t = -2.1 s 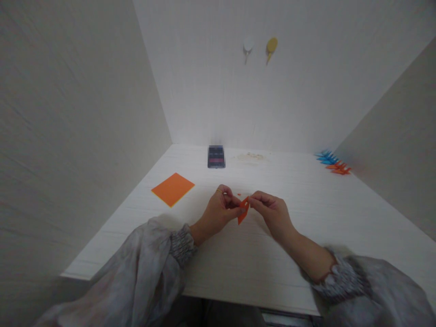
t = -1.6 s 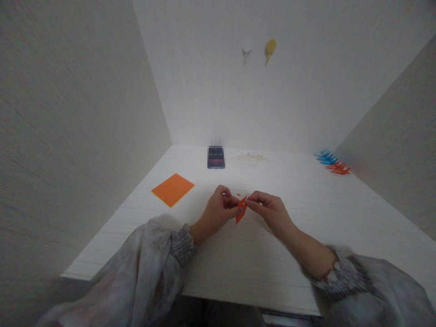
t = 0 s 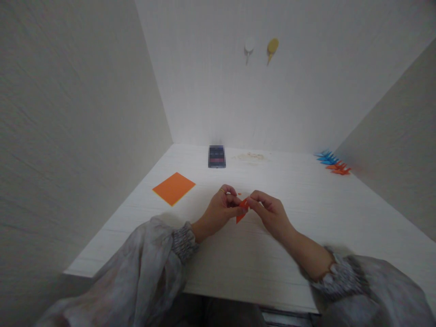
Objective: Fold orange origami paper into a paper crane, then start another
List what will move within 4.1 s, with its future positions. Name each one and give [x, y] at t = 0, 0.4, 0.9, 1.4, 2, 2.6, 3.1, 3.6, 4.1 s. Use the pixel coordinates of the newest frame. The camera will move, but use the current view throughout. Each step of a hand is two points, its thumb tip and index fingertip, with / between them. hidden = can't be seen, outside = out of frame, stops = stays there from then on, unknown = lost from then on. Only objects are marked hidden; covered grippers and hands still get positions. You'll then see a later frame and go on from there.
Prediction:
right hand: [248, 199]/[249, 208] [255, 192]/[255, 202] [248, 201]/[249, 209] [244, 204]/[246, 208] [249, 200]/[246, 205] [251, 206]/[249, 208] stops

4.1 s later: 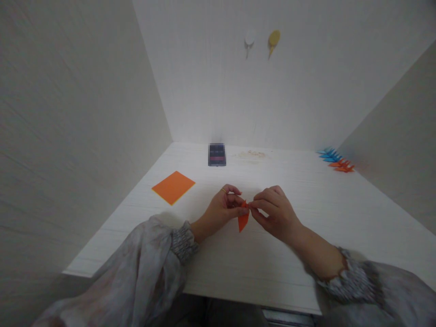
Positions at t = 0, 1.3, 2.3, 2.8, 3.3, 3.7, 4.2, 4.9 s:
left hand: [250, 210]/[239, 195] [248, 207]/[238, 193] [244, 202]/[237, 193] stops

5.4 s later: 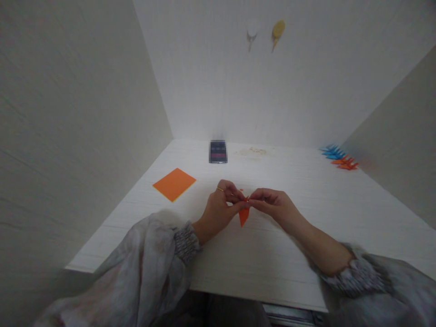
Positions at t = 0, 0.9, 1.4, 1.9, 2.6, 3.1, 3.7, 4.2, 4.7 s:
orange origami crane: [244, 212] [248, 212] [247, 210] [247, 209] [250, 195] [252, 203] [254, 209] stops
left hand: [251, 204]/[235, 192] [254, 206]/[241, 191] [252, 206]/[239, 191] [253, 205]/[239, 189] [252, 201]/[239, 190] [254, 201]/[249, 202] [253, 206]/[250, 212] [252, 205]/[247, 211] [252, 203]/[247, 210]
right hand: [250, 201]/[248, 203] [254, 199]/[256, 205] [254, 197]/[252, 202] [257, 193]/[252, 201] [259, 193]/[260, 199] [265, 186]/[256, 190] [255, 204]/[258, 213] [260, 202]/[260, 211] [262, 199]/[260, 208]

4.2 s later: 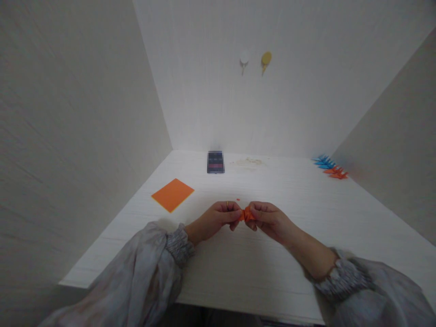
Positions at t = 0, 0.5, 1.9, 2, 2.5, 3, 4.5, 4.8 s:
left hand: [243, 212]/[240, 219] [242, 211]/[239, 217] [242, 220]/[241, 221] [240, 218]/[240, 221] [236, 212]/[235, 219] [237, 211]/[235, 217] [234, 206]/[235, 215] [236, 211]/[232, 214]
right hand: [250, 209]/[251, 218] [252, 207]/[251, 216] [252, 212]/[247, 218] [252, 212]/[248, 219] [254, 209]/[249, 215] [256, 207]/[252, 215] [258, 205]/[253, 209] [258, 205]/[253, 210]

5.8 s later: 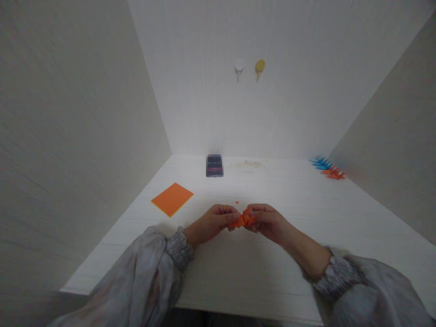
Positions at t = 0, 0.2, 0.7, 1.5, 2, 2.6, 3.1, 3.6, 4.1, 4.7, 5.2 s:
left hand: [240, 216]/[240, 222] [242, 220]/[239, 225] [238, 212]/[240, 211] [241, 227]/[239, 214] [237, 209]/[242, 211] [245, 220]/[243, 214] [241, 218]/[240, 211] stops
right hand: [249, 214]/[247, 219] [248, 215]/[248, 221] [246, 214]/[250, 221] [245, 207]/[248, 218] [246, 205]/[247, 213] [246, 204]/[246, 212] [249, 207]/[243, 197] [247, 211]/[239, 205] [247, 209]/[243, 213] [247, 207]/[243, 209] [247, 206]/[244, 210]

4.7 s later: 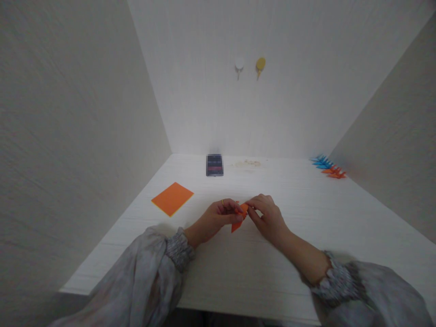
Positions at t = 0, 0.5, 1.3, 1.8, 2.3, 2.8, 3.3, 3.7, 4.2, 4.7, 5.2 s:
orange origami crane: [241, 215] [242, 215] [242, 215] [242, 215] [237, 208] [239, 210] [243, 204] [242, 206] [241, 208] [240, 214] [240, 216]
left hand: [242, 218]/[241, 212] [243, 218]/[241, 212] [243, 220]/[241, 213] [243, 219]/[242, 213] [239, 212]/[238, 204] [242, 217]/[235, 197] [242, 214]/[236, 209] [242, 216]/[237, 215] [238, 207]/[236, 200] [239, 211]/[234, 200] [238, 211]/[233, 200]
right hand: [248, 207]/[244, 209] [247, 206]/[244, 210] [248, 206]/[247, 209] [248, 204]/[245, 207] [251, 208]/[246, 205] [246, 209]/[247, 212] [248, 205]/[253, 212] [248, 206]/[252, 211] [247, 208]/[251, 213] [254, 197]/[250, 202] [244, 209]/[247, 214]

